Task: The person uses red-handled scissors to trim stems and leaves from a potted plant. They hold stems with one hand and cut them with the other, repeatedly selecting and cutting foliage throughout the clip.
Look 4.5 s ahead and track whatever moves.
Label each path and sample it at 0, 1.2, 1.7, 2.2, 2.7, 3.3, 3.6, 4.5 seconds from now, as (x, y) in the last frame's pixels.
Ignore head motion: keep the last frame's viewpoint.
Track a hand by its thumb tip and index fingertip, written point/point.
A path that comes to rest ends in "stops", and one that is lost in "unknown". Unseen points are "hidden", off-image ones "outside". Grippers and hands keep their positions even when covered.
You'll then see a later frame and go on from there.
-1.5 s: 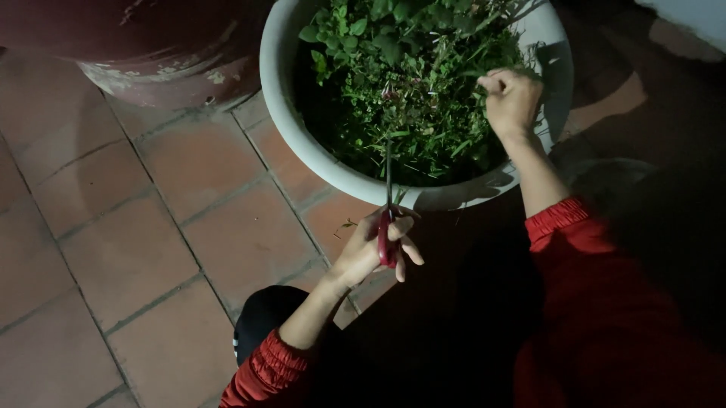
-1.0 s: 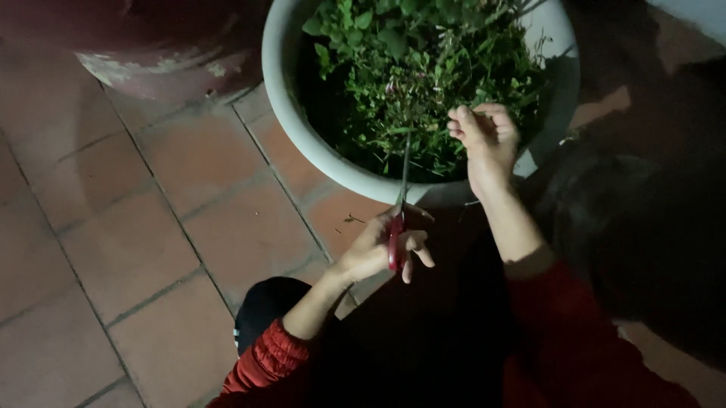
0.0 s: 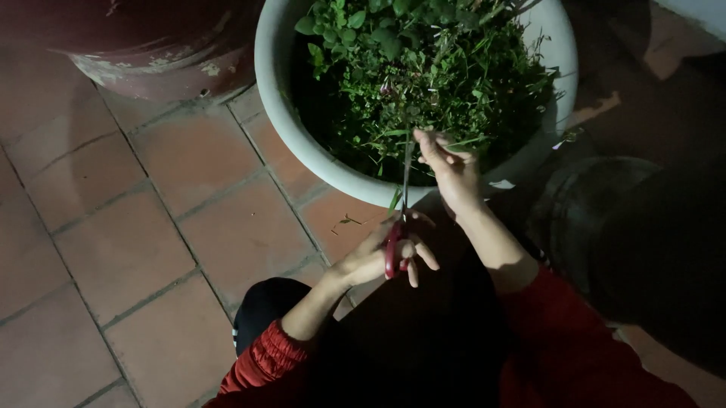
red-handled scissors: (403, 218) (400, 214) (390, 206) (398, 205) (406, 201) (412, 200) (407, 200) (397, 201)
left hand: (421, 249)/(433, 229) (420, 242)/(432, 224) (408, 224)/(418, 211) (416, 218)/(426, 225) (426, 216)/(432, 223) (436, 218)/(437, 222) (432, 217)/(433, 218) (422, 219)/(426, 222)
right hand: (420, 137)/(418, 130) (426, 140)/(428, 137) (425, 149)/(435, 125) (560, 92)/(554, 86) (524, 102)/(530, 92) (484, 110)/(491, 123) (478, 102)/(481, 103) (476, 100)/(480, 92)

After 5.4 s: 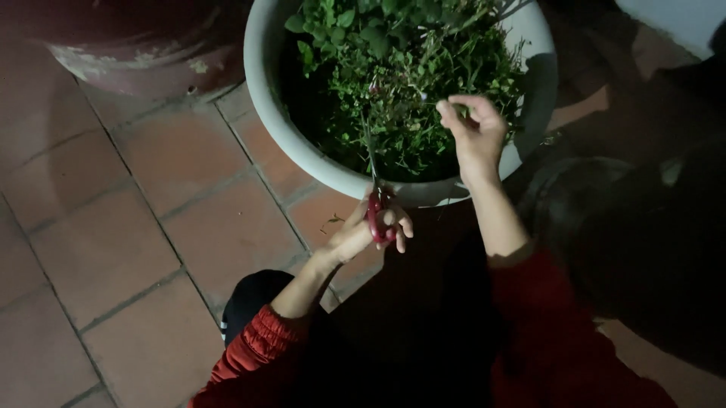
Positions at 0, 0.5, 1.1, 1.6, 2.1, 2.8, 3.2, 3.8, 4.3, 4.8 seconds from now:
red-handled scissors: (377, 189) (398, 191) (394, 189) (397, 189) (382, 177) (379, 185) (381, 188) (382, 198) (384, 197) (375, 197)
short sprig with small leaves: (437, 104) (439, 115) (441, 120) (427, 134) hidden hidden hidden hidden hidden hidden
left hand: (393, 215)/(396, 201) (413, 212)/(422, 192) (406, 211)/(414, 184) (408, 213)/(417, 203) (399, 194)/(407, 179) (400, 207)/(406, 185) (401, 218)/(405, 189) (399, 220)/(405, 208) (402, 224)/(410, 204) (394, 222)/(403, 205)
right hand: (439, 105)/(449, 101) (436, 116)/(446, 111) (438, 121)/(443, 116) (414, 138)/(424, 127) (439, 78)/(439, 66) (446, 68)/(443, 66) (440, 109)/(440, 116) (441, 70)/(432, 62) (429, 92)/(430, 64) (426, 67)/(430, 75)

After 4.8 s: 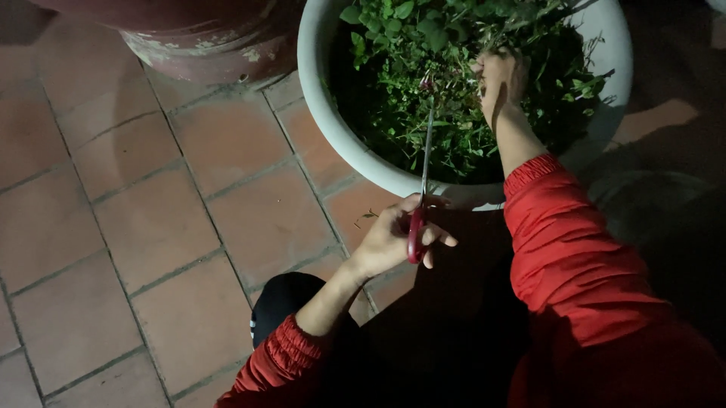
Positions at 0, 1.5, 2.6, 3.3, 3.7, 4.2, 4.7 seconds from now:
red-handled scissors: (422, 201) (441, 200) (442, 199) (453, 189) (463, 196) (461, 192) (450, 195)
pale stem with a small leaf: (476, 62) (490, 131) (476, 138) hidden hidden hidden hidden
left hand: (441, 228)/(450, 212) (452, 228)/(466, 207) (460, 230)/(461, 225) (470, 205)/(474, 198) (481, 217)/(481, 215) (478, 215)/(484, 209) (467, 218)/(465, 217)
right hand: (483, 66)/(486, 74) (498, 136)/(497, 139) (474, 144)/(484, 138) (644, 129)/(629, 113) (559, 111)/(566, 102) (548, 107)/(559, 120) (552, 102)/(560, 120)

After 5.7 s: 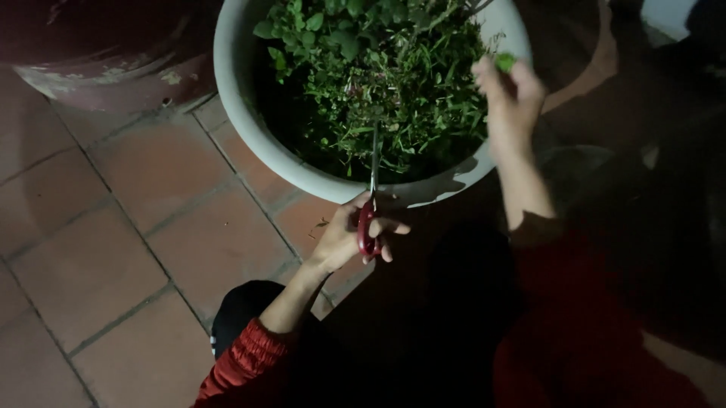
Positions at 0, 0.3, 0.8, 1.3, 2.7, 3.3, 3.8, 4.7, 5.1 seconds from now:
red-handled scissors: (372, 198) (383, 204) (357, 191) (354, 193) (274, 158) (277, 164) (275, 164) (348, 208) (359, 208)
bright green leaf sprig: (503, 62) (459, 105) hidden hidden hidden hidden hidden hidden hidden
long stem with a leafy tip: hidden hidden hidden hidden (427, 153) (429, 149) (433, 136) (451, 96) (413, 135)
left hand: (391, 219)/(394, 204) (389, 232)/(395, 198) (367, 207)/(379, 190) (365, 210)/(379, 195) (291, 184)/(270, 159) (298, 189)/(285, 167) (294, 189)/(283, 161) (356, 232)/(378, 209) (364, 238)/(383, 216)
right hand: (486, 60)/(481, 65) (442, 103)/(440, 110) (448, 133)/(463, 155) (484, 130)/(462, 120) (433, 158)/(438, 148) (421, 150)/(430, 127) (430, 149)/(435, 116) (467, 109)/(498, 93) (419, 137)/(438, 112)

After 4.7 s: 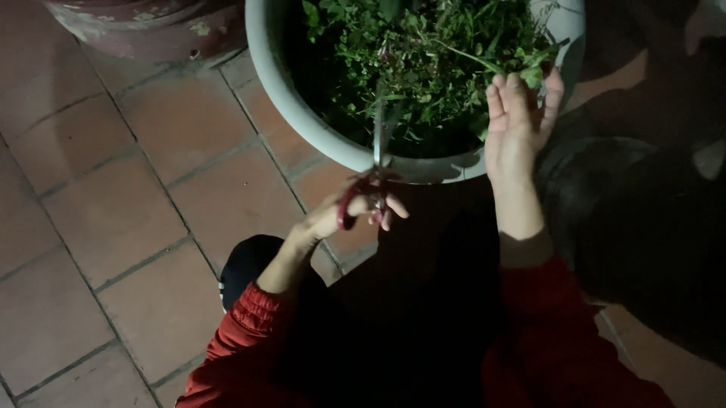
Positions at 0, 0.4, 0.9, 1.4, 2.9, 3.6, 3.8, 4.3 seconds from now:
red-handled scissors: (375, 176) (386, 177) (396, 171) (399, 173) (347, 149) (344, 152) (344, 153) (350, 154)
long stem with a leafy tip: (497, 68) (452, 106) (467, 104) (464, 107) hidden hidden hidden hidden
long stem with a round leaf: hidden hidden hidden hidden (474, 127) (482, 108) (479, 110) (486, 102)
left hand: (383, 200)/(405, 180) (389, 207)/(410, 188) (392, 201)/(411, 177) (405, 201)/(421, 187) (361, 154)/(362, 162) (359, 159)/(360, 163) (361, 162)/(364, 167) (365, 166)/(377, 151)
right hand: (513, 83)/(548, 68) (458, 109)/(481, 84) (467, 105)/(491, 86) (450, 108)/(477, 87) (476, 127)/(482, 116) (477, 115)/(486, 111) (474, 119)/(484, 116) (481, 109)/(485, 105)

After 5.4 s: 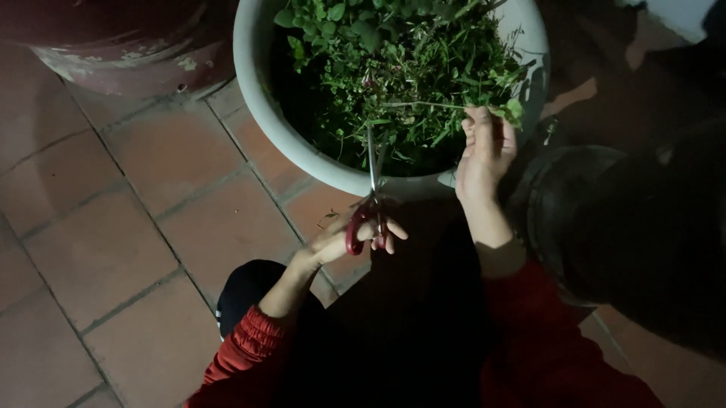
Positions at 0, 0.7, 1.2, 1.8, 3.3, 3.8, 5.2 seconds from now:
red-handled scissors: (374, 196) (382, 200) (395, 206) (384, 198) (363, 175) (367, 182) (382, 202)
long stem with a round leaf: (476, 109) (466, 131) (444, 140) (446, 112) (394, 150) stops
thin curved bare stem: hidden hidden hidden hidden hidden (480, 106) (433, 103)
left hand: (372, 231)/(390, 206) (396, 221)/(401, 220) (404, 233)/(413, 243) (399, 230)/(411, 206) (377, 190)/(385, 182) (387, 198)/(386, 193) (390, 236)/(405, 208)
right hand: (476, 106)/(478, 112) (458, 131)/(463, 131) (427, 139)/(441, 131) (440, 135)/(442, 131) (482, 128)/(470, 126) (473, 104)/(479, 93) (463, 107)/(463, 104)

